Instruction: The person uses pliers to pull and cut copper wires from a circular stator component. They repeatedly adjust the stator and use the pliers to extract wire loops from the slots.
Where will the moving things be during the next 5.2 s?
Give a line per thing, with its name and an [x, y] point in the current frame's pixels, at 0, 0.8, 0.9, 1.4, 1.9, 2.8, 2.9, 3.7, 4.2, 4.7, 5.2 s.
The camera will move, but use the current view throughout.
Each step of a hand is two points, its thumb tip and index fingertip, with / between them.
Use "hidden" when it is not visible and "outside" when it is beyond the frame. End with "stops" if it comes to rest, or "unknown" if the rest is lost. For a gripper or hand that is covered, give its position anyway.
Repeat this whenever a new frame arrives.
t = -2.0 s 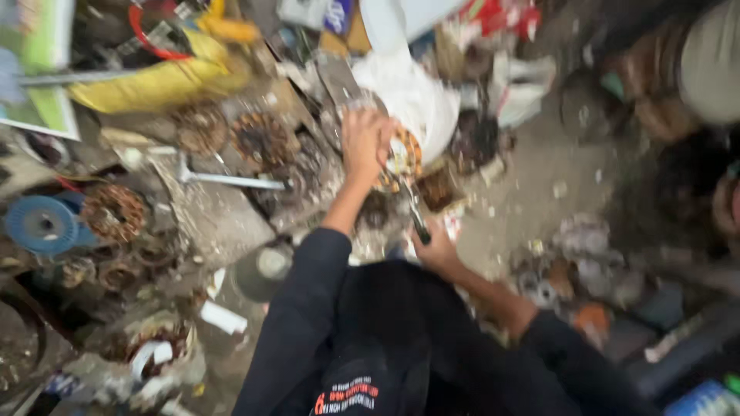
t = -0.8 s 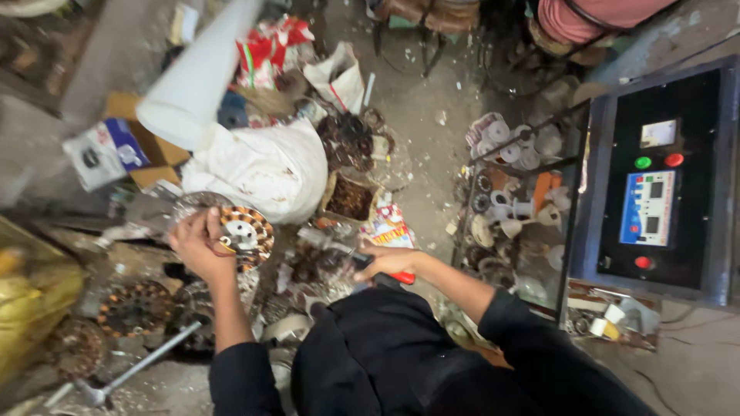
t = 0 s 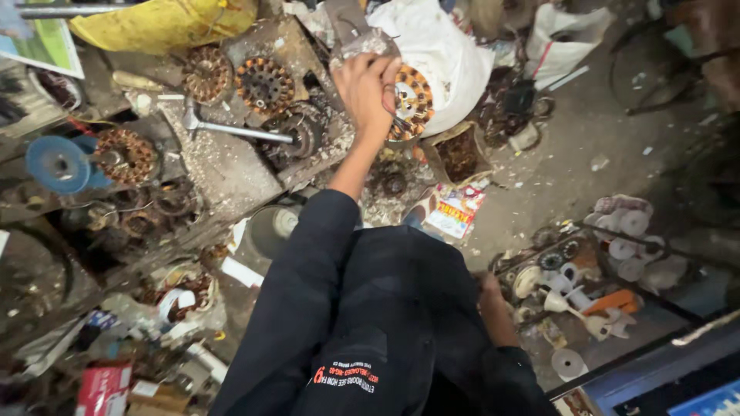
pliers with red and black handles: hidden [437, 195] [437, 194] [439, 191] [434, 190] [443, 184] [450, 182] [432, 172] [463, 183] [422, 193] [415, 186]
left hand: [392, 67]/[393, 58] [414, 64]/[409, 59] [413, 65]/[409, 60] [417, 66]/[411, 65] [414, 65]/[409, 63] [413, 62]/[408, 61] [411, 66]/[406, 63] [413, 60]/[407, 61] [390, 61]/[384, 56] [410, 68]/[405, 65] [406, 67]/[401, 66]
right hand: [471, 257]/[472, 259] [443, 226]/[432, 215] [439, 220]/[427, 214] [431, 210]/[425, 205] [422, 203]/[411, 196] [435, 196]/[433, 191] [443, 200]/[437, 213] [421, 194]/[429, 198] [446, 195]/[442, 188] [418, 210]/[403, 204] [405, 185]/[414, 177]

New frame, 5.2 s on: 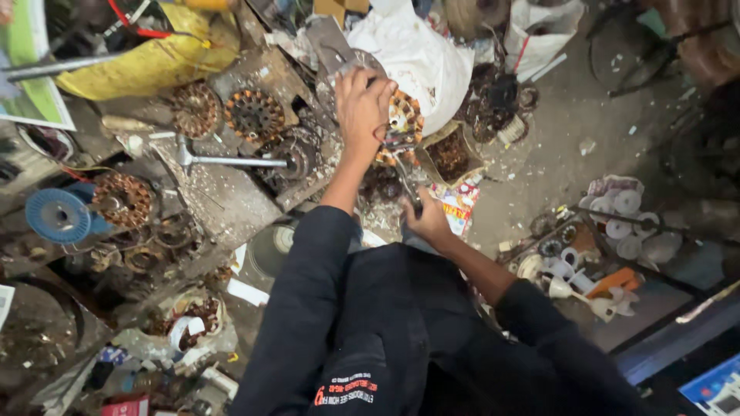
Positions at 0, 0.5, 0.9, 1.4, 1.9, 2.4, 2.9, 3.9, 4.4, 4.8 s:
copper-wound circular stator with silver center: [395, 124] [395, 117] [396, 121] [397, 128] [395, 120] [378, 119] [373, 125] [387, 122] stops
pliers with red and black handles: [412, 196] [433, 198] [431, 190] [425, 189] [426, 180] [513, 238] [508, 258] [424, 216] [418, 201] [411, 192]
left hand: [392, 86]/[387, 85] [395, 78]/[390, 78] [398, 82]/[391, 81] [390, 91]/[391, 89] [392, 81]/[386, 81] [378, 77]/[370, 79] [364, 89]/[361, 84] [383, 87]/[377, 84] [386, 83]/[381, 78] [385, 76]/[378, 76]
right hand: [402, 197]/[410, 187] [416, 218]/[419, 214] [422, 204]/[419, 207] [414, 202]/[425, 202] [419, 206]/[412, 186] [517, 218]/[501, 218] [508, 238]/[495, 241] [426, 239]/[418, 238] [407, 217]/[406, 210] [394, 197]/[406, 189]

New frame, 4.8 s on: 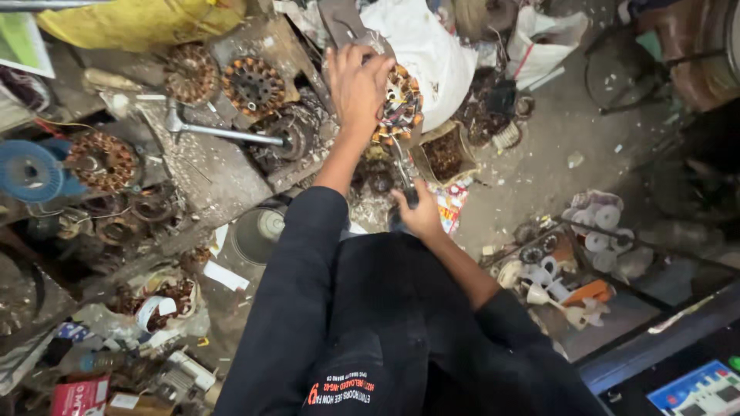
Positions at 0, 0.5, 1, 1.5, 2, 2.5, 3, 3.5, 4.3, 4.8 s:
copper-wound circular stator with silver center: [393, 104] [396, 101] [400, 96] [398, 99] [395, 96] [383, 101] [374, 106] [380, 115] [387, 113] [368, 121]
pliers with red and black handles: [407, 185] [423, 187] [436, 172] [429, 174] [420, 165] [487, 224] [480, 243] [462, 217] [406, 200] [395, 195]
left hand: [393, 57]/[385, 57] [397, 55]/[389, 54] [395, 59]/[394, 57] [395, 62]/[392, 62] [395, 49]/[389, 48] [370, 73]/[374, 64] [381, 65]/[377, 62] [374, 84]/[375, 65] [379, 68]/[373, 66] [360, 77]/[358, 78]
right hand: [389, 189]/[402, 181] [408, 204]/[412, 198] [428, 189]/[424, 194] [418, 190]/[428, 196] [405, 177]/[413, 180] [476, 209]/[476, 202] [474, 230]/[465, 229] [449, 225]/[441, 221] [401, 217]/[395, 213] [380, 209]/[384, 205]

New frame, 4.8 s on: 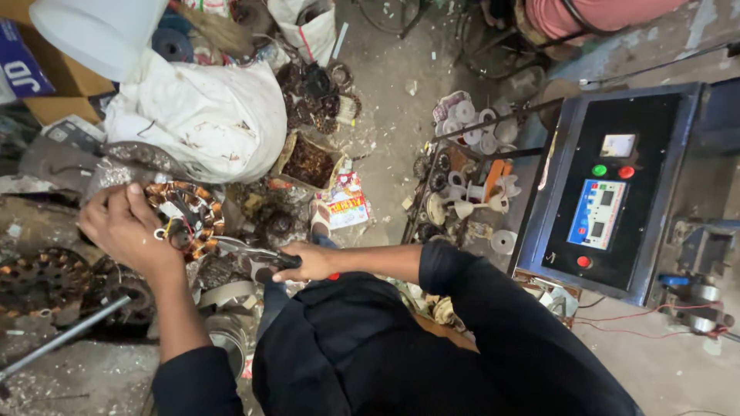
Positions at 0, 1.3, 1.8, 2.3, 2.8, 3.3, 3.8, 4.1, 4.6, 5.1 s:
copper-wound circular stator with silver center: [185, 221] [179, 215] [196, 204] [191, 205] [211, 210] [197, 215] [189, 216] [189, 218] [196, 207] [194, 205]
pliers with red and black handles: [273, 257] [344, 217] [310, 232] [295, 216] [302, 218] [282, 225] [314, 215] [387, 223] [382, 221] [303, 250]
left hand: [136, 192]/[137, 193] [132, 183]/[128, 178] [148, 169]/[144, 168] [158, 171]/[152, 168] [172, 180]/[160, 178] [162, 184]/[160, 187] [152, 184]/[151, 186] [152, 186]/[151, 187] [145, 183]/[129, 180] [160, 170]/[152, 170]
right hand: [268, 283]/[272, 270] [338, 237]/[334, 217] [311, 254]/[306, 245] [308, 237]/[311, 236] [309, 236]/[305, 228] [297, 248]/[297, 243] [328, 233]/[319, 208] [369, 219]/[365, 219] [373, 224]/[365, 221] [310, 267]/[306, 267]

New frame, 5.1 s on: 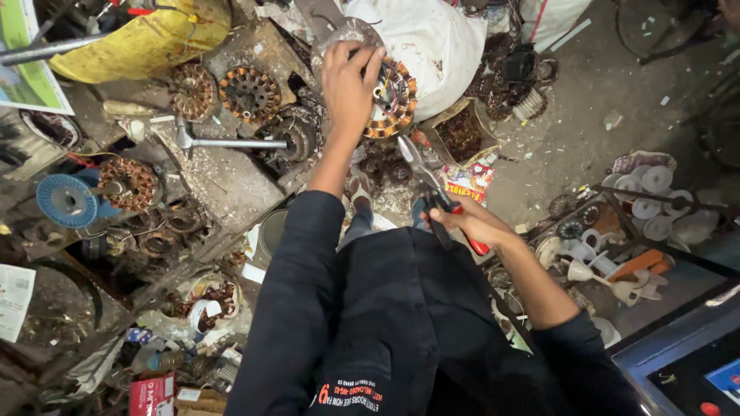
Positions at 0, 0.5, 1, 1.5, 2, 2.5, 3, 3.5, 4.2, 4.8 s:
pliers with red and black handles: [435, 195] [427, 180] [412, 173] [462, 191] [439, 178] [451, 158] [434, 163] [510, 216] [462, 188] [415, 185]
left hand: [382, 52]/[374, 50] [374, 59]/[368, 57] [354, 65]/[357, 61] [371, 63]/[365, 51] [381, 50]/[374, 54] [385, 49]/[378, 53] [380, 51]/[374, 52] [364, 43]/[358, 47] [365, 53]/[367, 44] [378, 48]/[370, 50]
right hand: [433, 213]/[426, 212] [422, 197]/[425, 187] [402, 186]/[412, 161] [446, 203]/[457, 189] [429, 195]/[432, 192] [444, 173]/[446, 179] [422, 183]/[430, 161] [501, 201]/[498, 199] [450, 201]/[450, 193] [415, 203]/[409, 204]

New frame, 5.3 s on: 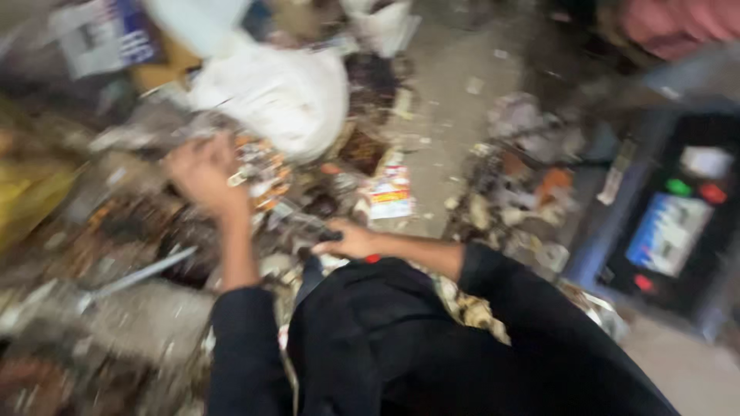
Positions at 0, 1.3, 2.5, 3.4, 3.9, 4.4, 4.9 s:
copper-wound circular stator with silver center: [254, 173] [237, 170] [257, 165] [254, 168] [246, 165] [235, 168] [253, 166]
pliers with red and black handles: [320, 230] [412, 205] [351, 186] [342, 190] [377, 198] [424, 209] [385, 203]
left hand: [225, 137]/[216, 142] [196, 138]/[192, 142] [237, 130]/[230, 130] [235, 131]/[227, 130] [227, 134]/[222, 133] [207, 132]/[201, 135] [221, 136]/[207, 130]
right hand: [314, 250]/[317, 231] [396, 211]/[394, 209] [358, 207]/[362, 203] [341, 214]/[346, 210] [364, 219]/[367, 199] [407, 209]/[403, 205] [380, 226]/[379, 216]

